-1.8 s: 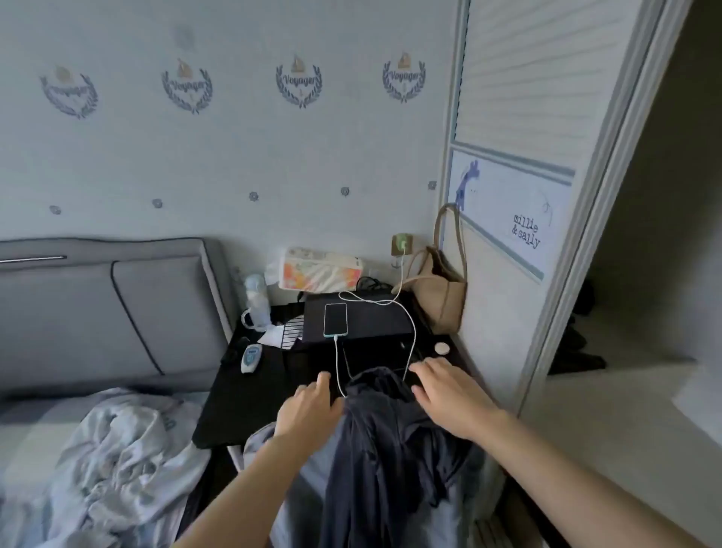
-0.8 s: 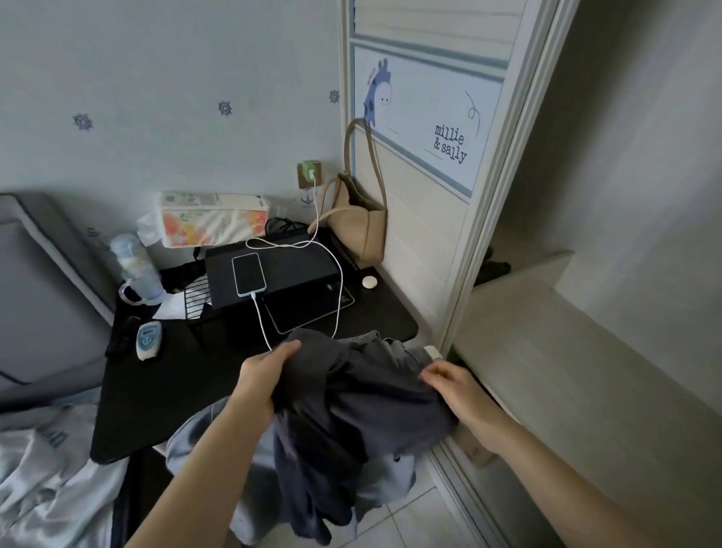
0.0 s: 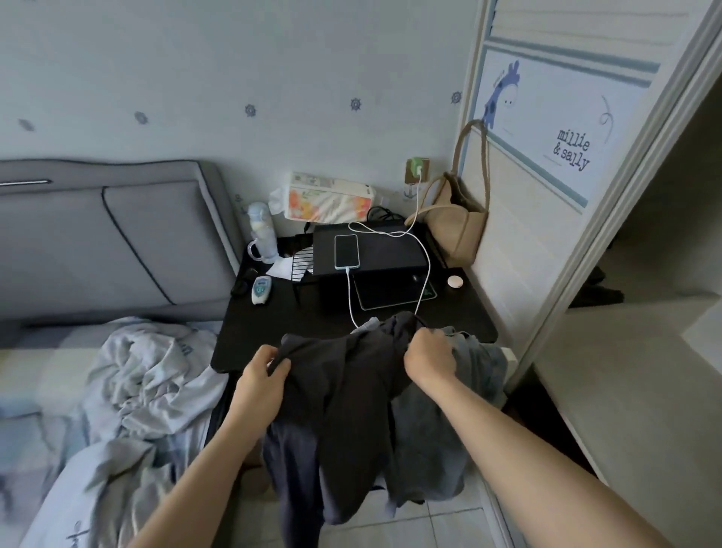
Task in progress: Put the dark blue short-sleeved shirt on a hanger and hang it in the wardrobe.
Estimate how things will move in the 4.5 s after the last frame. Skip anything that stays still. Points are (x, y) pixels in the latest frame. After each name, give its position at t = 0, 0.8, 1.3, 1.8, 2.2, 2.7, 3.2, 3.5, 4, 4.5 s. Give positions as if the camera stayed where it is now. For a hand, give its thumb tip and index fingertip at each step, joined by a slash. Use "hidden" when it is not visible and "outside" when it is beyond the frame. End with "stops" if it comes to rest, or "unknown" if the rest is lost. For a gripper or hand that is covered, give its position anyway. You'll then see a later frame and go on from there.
dark blue short-sleeved shirt: (333, 412) (484, 347) outside (684, 311) (660, 308) outside outside outside outside outside
left hand: (286, 358)/(287, 363) (396, 264)/(403, 251) outside (720, 135)/outside (707, 191)/(652, 194) (606, 221)/(600, 232) outside outside (663, 218)/(676, 200) outside
right hand: (412, 344)/(425, 336) (622, 119)/(617, 136) outside outside/(713, 258) outside outside outside outside outside outside

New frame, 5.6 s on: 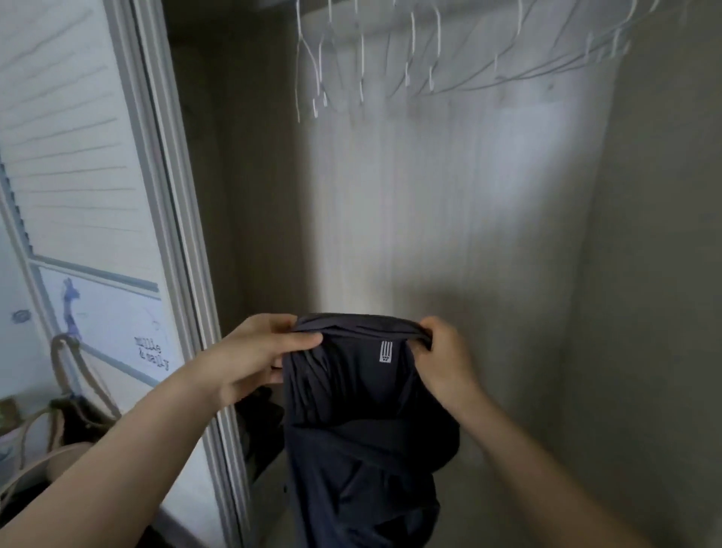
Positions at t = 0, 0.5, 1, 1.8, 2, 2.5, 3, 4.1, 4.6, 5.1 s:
dark blue short-sleeved shirt: (361, 441) (383, 334) (390, 282) (391, 276) (397, 272) (402, 302) (368, 414) (277, 424) (266, 421) (274, 430)
white wire hanger: hidden outside outside outside outside (669, 12) (582, 229) (299, 331) (348, 317) (339, 281)
left hand: (323, 344)/(329, 339) (381, 238)/(376, 242) (400, 194)/(388, 206) (405, 205)/(384, 213) (411, 212)/(394, 220) (416, 244)/(401, 248) (383, 311)/(375, 299) (267, 280)/(298, 274) (313, 263)/(306, 277) (288, 230)/(289, 252)
right hand: (414, 337)/(409, 337) (447, 250)/(448, 238) outside outside outside outside (624, 196)/(583, 216) (408, 355)/(367, 375) (375, 402)/(354, 374) (332, 423)/(348, 392)

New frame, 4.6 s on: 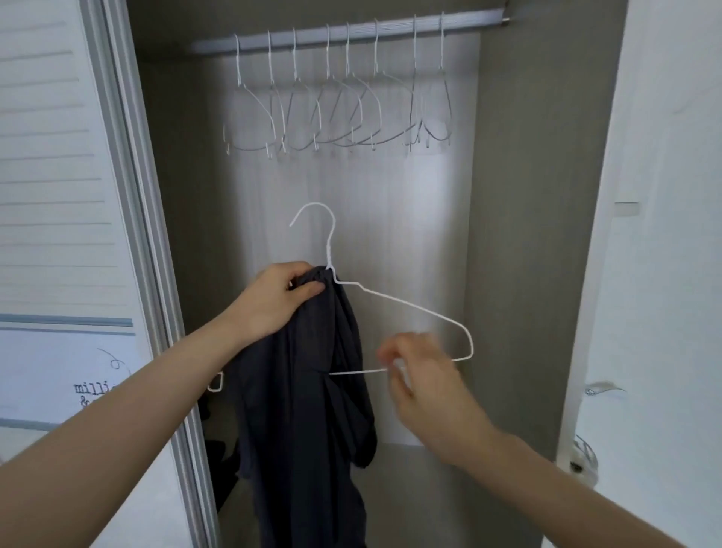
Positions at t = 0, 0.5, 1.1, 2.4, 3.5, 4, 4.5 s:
dark blue short-sleeved shirt: (302, 412) (311, 416) (323, 429) (355, 415) (367, 376) (438, 334) (479, 260)
white wire hanger: (344, 322) (330, 296) (307, 316) (403, 294) (351, 259) (444, 207) (489, 119)
left hand: (322, 282)/(316, 294) (299, 258)/(293, 276) (292, 295)/(278, 311) (303, 303)/(299, 311) (291, 262)/(293, 266) (413, 272)/(416, 232) (510, 267)/(471, 181)
right hand: (396, 369)/(377, 354) (357, 398)/(370, 371) (443, 397)/(437, 385) (444, 287)/(435, 292) (456, 287)/(437, 264) (516, 205)/(501, 222) (509, 102)/(496, 113)

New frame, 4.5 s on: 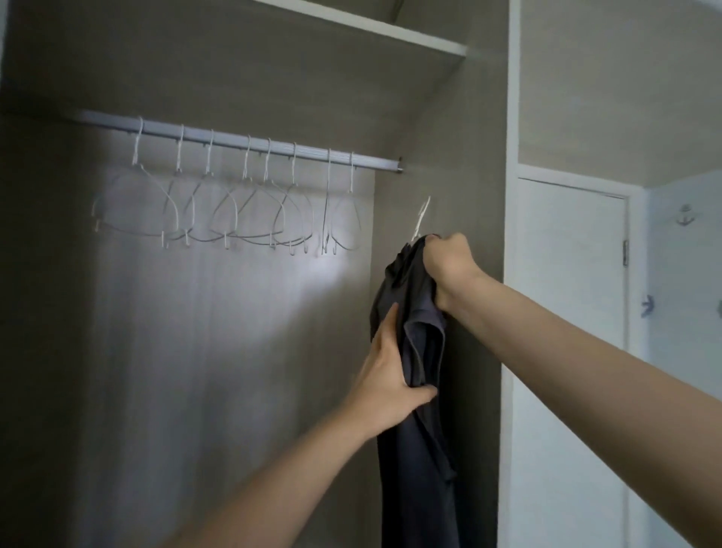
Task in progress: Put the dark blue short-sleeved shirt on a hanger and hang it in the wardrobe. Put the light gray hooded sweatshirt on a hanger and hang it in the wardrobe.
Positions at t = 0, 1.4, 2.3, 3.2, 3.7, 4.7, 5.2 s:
dark blue short-sleeved shirt: (417, 384) (365, 332) (426, 375) hidden hidden hidden hidden
white wire hanger: (413, 251) (378, 206) hidden hidden hidden hidden hidden
left hand: (442, 388)/(399, 302) (353, 339)/(357, 339) outside unknown
right hand: (430, 241)/(420, 248) (387, 256)/(389, 226) (266, 543)/(260, 481) unknown

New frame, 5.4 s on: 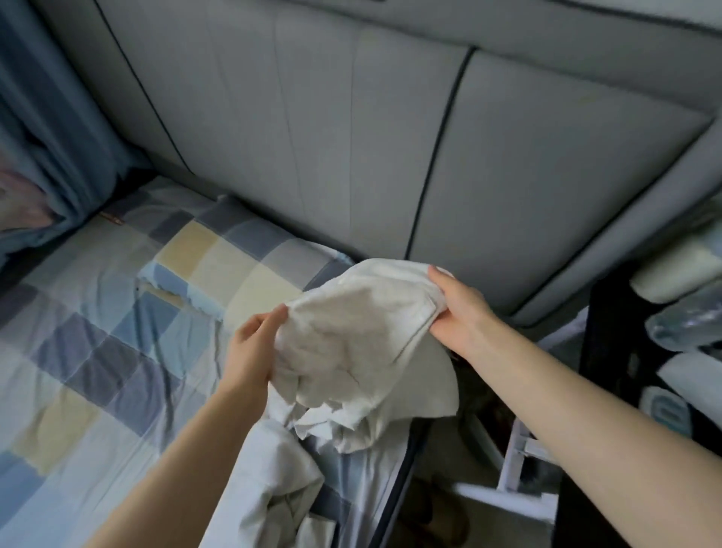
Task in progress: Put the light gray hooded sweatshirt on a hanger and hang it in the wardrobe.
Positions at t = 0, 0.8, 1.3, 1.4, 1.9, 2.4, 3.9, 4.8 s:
left hand: (286, 305)/(289, 319) outside unknown

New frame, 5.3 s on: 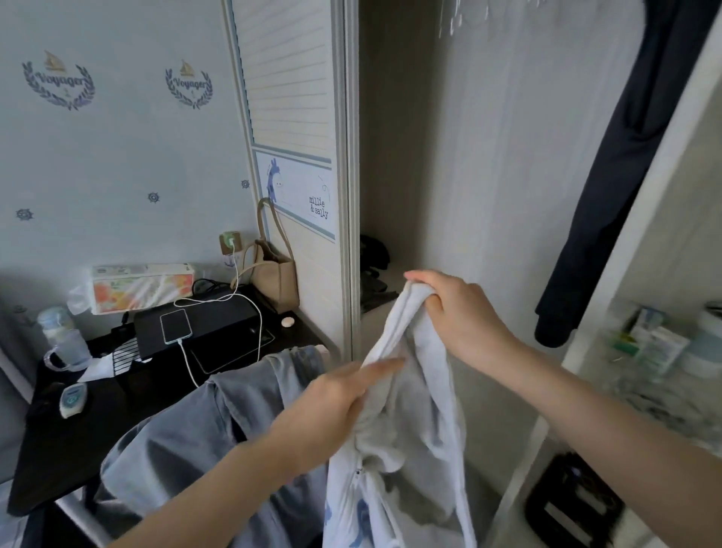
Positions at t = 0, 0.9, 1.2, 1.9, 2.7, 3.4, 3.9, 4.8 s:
light gray hooded sweatshirt: (400, 441) (434, 425) (415, 404) (390, 416) (445, 313) (431, 189) (449, 157) (468, 159)
left hand: (362, 386)/(406, 348) (404, 425)/(368, 390) (372, 374)/(358, 379) (393, 329)/(388, 319) (413, 227)/(414, 237) (452, 117)/(438, 133) (456, 82)/(445, 100) (463, 105)/(463, 113)
right hand: (431, 289)/(407, 275) (416, 263)/(423, 251) (430, 258)/(441, 251) (390, 376)/(386, 355) (465, 238)/(476, 252) (540, 17)/(542, 0) outside outside

